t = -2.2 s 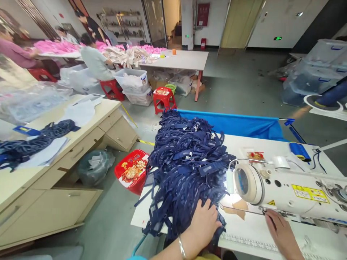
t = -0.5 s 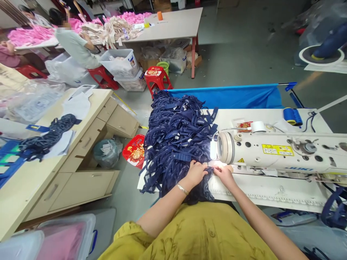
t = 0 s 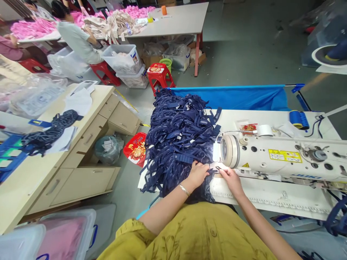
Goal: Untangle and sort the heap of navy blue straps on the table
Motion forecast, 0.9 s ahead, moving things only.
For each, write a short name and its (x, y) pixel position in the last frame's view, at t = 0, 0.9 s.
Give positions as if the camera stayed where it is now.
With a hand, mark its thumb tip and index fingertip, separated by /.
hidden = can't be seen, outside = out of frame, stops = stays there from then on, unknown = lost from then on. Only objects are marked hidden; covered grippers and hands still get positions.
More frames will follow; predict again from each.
small black thread snips: (218, 169) (257, 182)
left hand: (209, 173)/(208, 172) (184, 171)/(185, 161)
right hand: (221, 170)/(221, 171) (195, 172)/(205, 165)

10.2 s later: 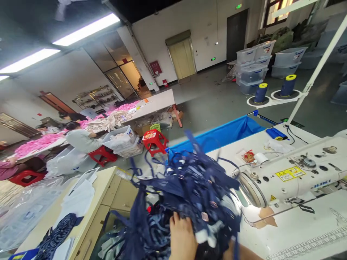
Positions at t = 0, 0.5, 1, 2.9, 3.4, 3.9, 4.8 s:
heap of navy blue straps: (182, 206) (204, 216) (207, 221) (209, 226) (209, 225) (210, 224) (206, 220)
small black thread snips: (307, 209) (307, 209) (307, 209) (308, 231) hidden hidden outside
left hand: (194, 229)/(190, 217) (205, 239)/(206, 230) outside/(223, 247) outside outside outside outside

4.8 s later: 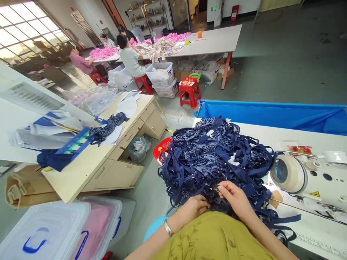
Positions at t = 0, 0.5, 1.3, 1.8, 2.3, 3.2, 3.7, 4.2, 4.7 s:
left hand: (210, 210)/(212, 210) (207, 210)/(208, 204) (210, 210)/(208, 211) (209, 210)/(209, 193) unknown
right hand: (218, 188)/(216, 191) (215, 198)/(213, 200) (218, 196)/(217, 198) (219, 185)/(218, 187) (222, 190)/(222, 192) (224, 188)/(222, 190) (231, 195)/(230, 197) (241, 196)/(240, 196) (227, 197)/(226, 200)

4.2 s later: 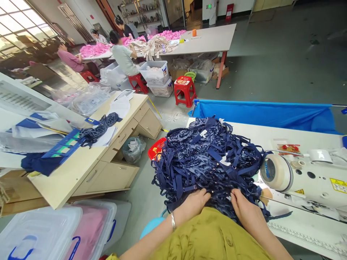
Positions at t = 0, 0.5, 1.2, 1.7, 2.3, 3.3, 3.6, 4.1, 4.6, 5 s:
left hand: (205, 202)/(209, 200) (209, 211)/(214, 205) (210, 211)/(213, 204) (212, 209)/(212, 197) (207, 200)/(210, 199) (206, 200)/(215, 185) (208, 201)/(213, 195) (207, 202)/(205, 202) (207, 200)/(207, 200) (208, 203)/(207, 203)
right hand: (232, 195)/(231, 195) (219, 196)/(218, 199) (222, 189)/(221, 190) (218, 192)/(216, 194) (225, 189)/(223, 188) (224, 191)/(222, 191) (225, 192)/(223, 192) (218, 189)/(217, 191) (224, 191)/(222, 192) (216, 187)/(213, 187)

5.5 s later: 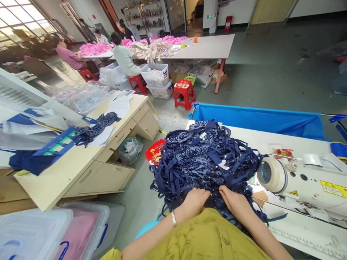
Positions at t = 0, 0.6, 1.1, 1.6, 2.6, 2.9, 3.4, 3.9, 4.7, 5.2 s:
small black thread snips: hidden hidden (215, 185) hidden hidden hidden hidden (218, 175) hidden hidden
left hand: (207, 205)/(209, 195) (204, 206)/(211, 195) (206, 202)/(207, 198) (203, 200)/(206, 195) (207, 204)/(204, 201) (206, 203)/(211, 185) (210, 204)/(215, 191) (208, 208)/(214, 186) (209, 206)/(208, 191) (208, 207)/(206, 195)
right hand: (222, 192)/(220, 193) (222, 195)/(218, 194) (217, 185)/(215, 186) (218, 188)/(216, 190) (216, 187)/(213, 188) (223, 180)/(219, 178) (225, 191)/(222, 190) (226, 179)/(223, 176) (219, 191)/(216, 191) (224, 185)/(222, 184)

